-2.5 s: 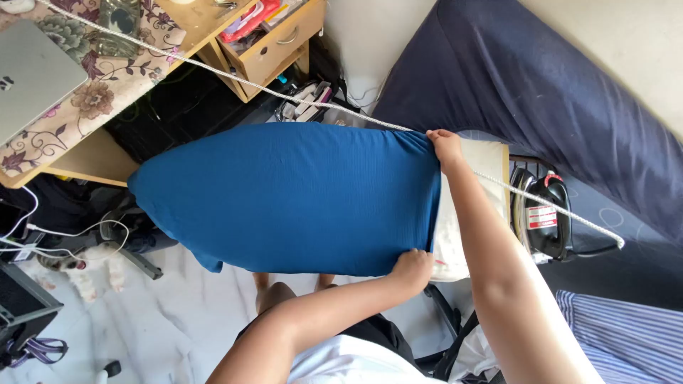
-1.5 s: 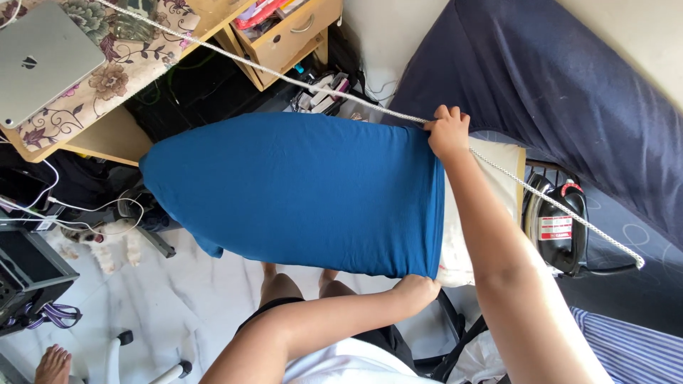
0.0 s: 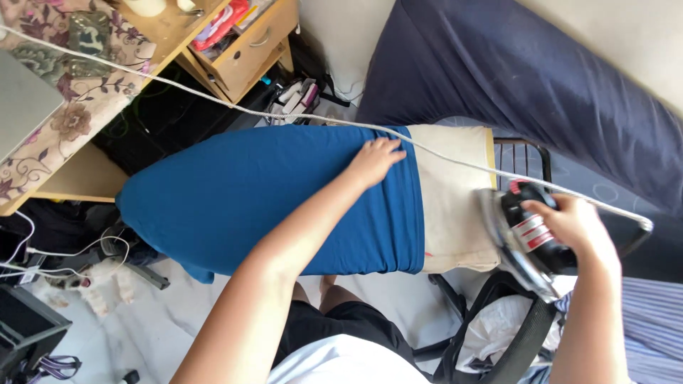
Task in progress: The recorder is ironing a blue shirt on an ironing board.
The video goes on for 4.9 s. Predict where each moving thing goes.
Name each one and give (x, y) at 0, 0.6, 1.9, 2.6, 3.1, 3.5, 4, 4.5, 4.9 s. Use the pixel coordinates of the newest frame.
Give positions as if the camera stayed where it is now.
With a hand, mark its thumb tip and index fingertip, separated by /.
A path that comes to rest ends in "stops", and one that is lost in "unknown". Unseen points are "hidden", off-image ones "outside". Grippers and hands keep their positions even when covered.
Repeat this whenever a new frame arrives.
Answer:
black and silver corded iron: (530, 235) (391, 221) (367, 180) (363, 181) (337, 190) (349, 213) (386, 211) (350, 188) (296, 184)
left hand: (390, 159)/(405, 152) (412, 126)/(411, 127) (428, 117)/(429, 116) (388, 136)/(395, 132) (402, 126)/(410, 126) (384, 222)/(396, 225) (414, 214)/(419, 216) (326, 116)/(333, 105) (205, 197)/(190, 179)
right hand: (526, 206)/(544, 217) (388, 210)/(405, 215) (369, 164)/(382, 176) (357, 168)/(366, 178) (320, 177)/(337, 185) (335, 191)/(348, 205) (381, 183)/(389, 190) (332, 175)/(350, 178) (269, 178)/(282, 165)

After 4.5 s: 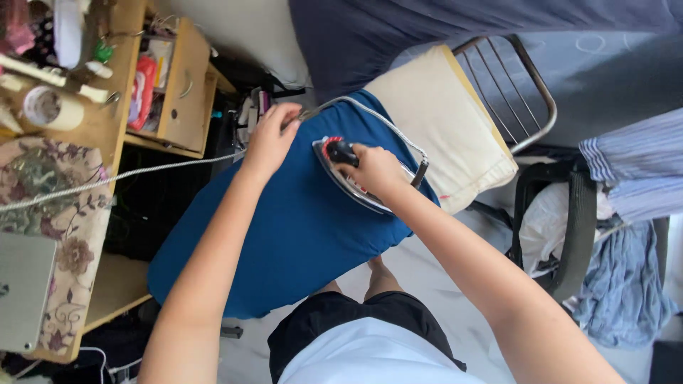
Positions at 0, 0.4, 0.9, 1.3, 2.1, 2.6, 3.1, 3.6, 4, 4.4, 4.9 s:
blue shirt: (290, 215) (290, 215) (290, 215) (290, 215) (290, 215) (290, 215) (290, 215) (290, 215) (290, 215) (292, 212) (316, 189)
black and silver corded iron: (357, 176) (306, 201) (336, 200) (295, 146) (360, 213) (367, 240) (385, 160) (355, 174) (269, 239) (307, 194) (263, 237)
left hand: (296, 123)/(297, 108) (232, 256)/(209, 247) (227, 261)/(200, 259) (297, 225)/(277, 211) (243, 249)/(220, 242) (233, 248)/(209, 238) (230, 250)/(207, 237) (229, 251)/(206, 239) (210, 262)/(184, 255) (203, 261)/(181, 264) (190, 249)/(199, 257)
right hand: (334, 174)/(352, 166) (279, 211)/(283, 191) (315, 209)/(324, 189) (261, 141)/(278, 126) (347, 225)/(357, 201) (362, 254)/(372, 230) (367, 139)/(387, 138) (336, 158)/(350, 155) (248, 247)/(260, 229) (283, 182)/(307, 173) (243, 249)/(257, 228)

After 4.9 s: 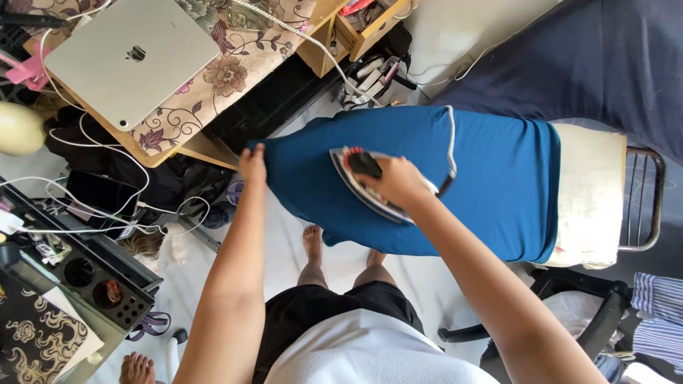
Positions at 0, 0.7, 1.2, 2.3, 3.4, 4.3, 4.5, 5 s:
blue shirt: (414, 181) (401, 175) (396, 175) (391, 183) (415, 191) stops
black and silver corded iron: (379, 183) (348, 141) (321, 185) (312, 180) (374, 177) (388, 236) (397, 199) (392, 199)
left hand: (261, 139)/(258, 151) (244, 145)/(245, 142) (236, 146)/(230, 155) (224, 143)/(219, 156) (327, 179)/(311, 157) (329, 166)/(319, 143) (335, 172)/(329, 147) (334, 172)/(328, 147)
right hand: (358, 179)/(375, 172) (328, 134)/(347, 126) (291, 186)/(318, 189) (279, 171)/(303, 166) (360, 156)/(376, 163) (367, 230)/(384, 230) (386, 181)/(400, 191) (381, 182)/(390, 197)

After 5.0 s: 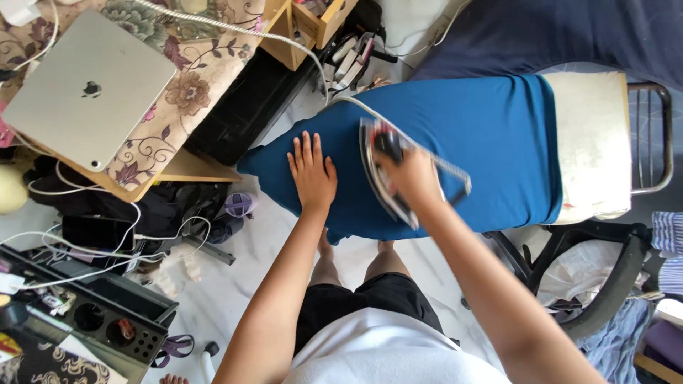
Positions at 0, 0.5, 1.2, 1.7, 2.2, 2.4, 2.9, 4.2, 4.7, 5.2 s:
blue shirt: (411, 160) (411, 160) (411, 160) (411, 160) (411, 160) (411, 160) (411, 160) (423, 172) (426, 170) (427, 167)
black and silver corded iron: (391, 171) (464, 144) (497, 193) (524, 150) (580, 217) (651, 209) (681, 166) (674, 147) stops
left hand: (327, 157)/(315, 133) (353, 155)/(348, 131) (409, 164)/(414, 141) (406, 163)/(415, 144) (409, 164)/(417, 148) (407, 162)/(415, 144) (370, 194)/(370, 182) (325, 220)/(326, 212) (327, 238)/(329, 233) (322, 179)/(327, 174)
right hand: (376, 156)/(388, 169) (468, 111)/(480, 116) (502, 167)/(512, 173) (530, 121)/(538, 132) (591, 193)/(606, 190) (670, 181)/outside outside (561, 214)/(558, 220) (577, 197)/(564, 191) (582, 171)/(575, 177)

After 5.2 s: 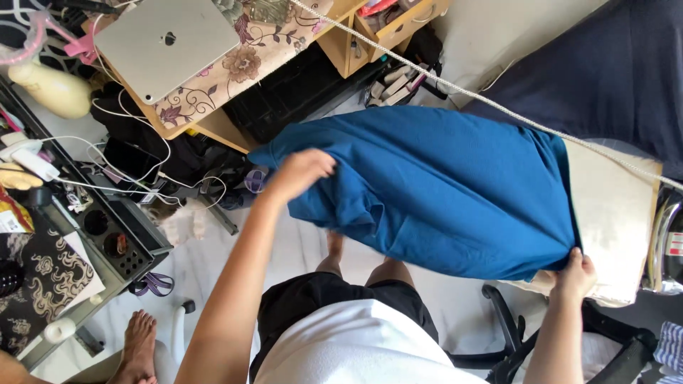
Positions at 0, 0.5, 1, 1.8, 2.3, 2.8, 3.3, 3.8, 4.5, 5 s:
blue shirt: (427, 192) (428, 184) (428, 189) (422, 187) (408, 187) (404, 186) (412, 184) (403, 178) (423, 178) (427, 178)
left hand: (325, 165)/(332, 163) (292, 135)/(283, 139) (291, 94)/(281, 83) (356, 201)/(360, 206) (247, 123)/(238, 130) (219, 133)/(238, 131) (288, 164)/(279, 159) (301, 197)/(304, 199) (287, 130)/(280, 126) (297, 85)/(293, 87)
right hand: (578, 244)/(571, 248) (573, 159)/(566, 159) (590, 175)/(593, 178) (531, 260)/(535, 258) (510, 270)/(503, 267) (494, 268)/(486, 265) (535, 251)/(534, 247) (514, 191)/(509, 194) (578, 185)/(583, 188) (607, 144)/(608, 149)

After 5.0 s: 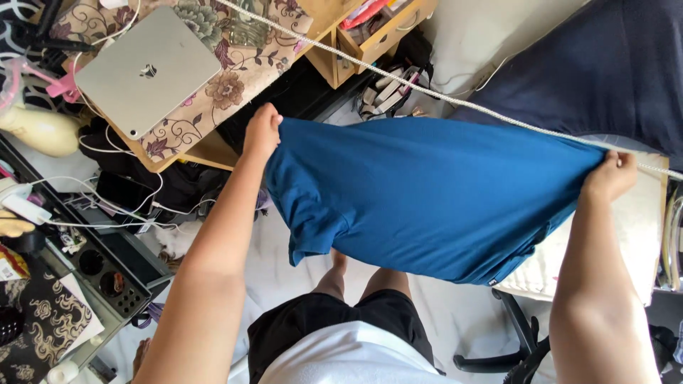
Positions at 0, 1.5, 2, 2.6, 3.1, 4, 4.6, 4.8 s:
blue shirt: (422, 197) (418, 204) (422, 214) (437, 220) (431, 218) (402, 190) (423, 203) (414, 192)
black and silver corded iron: (674, 243) (674, 243) (674, 243) (674, 243) outside (447, 236) (421, 213) (439, 221)
left hand: (279, 114)/(275, 116) (422, 284)/(443, 269) (519, 316)/(535, 302) (539, 310)/(547, 303) (550, 334)/(534, 306) (536, 323)/(527, 304) (566, 309)/(569, 300) (541, 298)/(540, 295)
right hand: (610, 151)/(612, 155) (558, 296)/(573, 296) (558, 237)/(568, 235) outside outside (451, 249)/(465, 236) (422, 218)/(431, 206) (441, 231)/(453, 215)

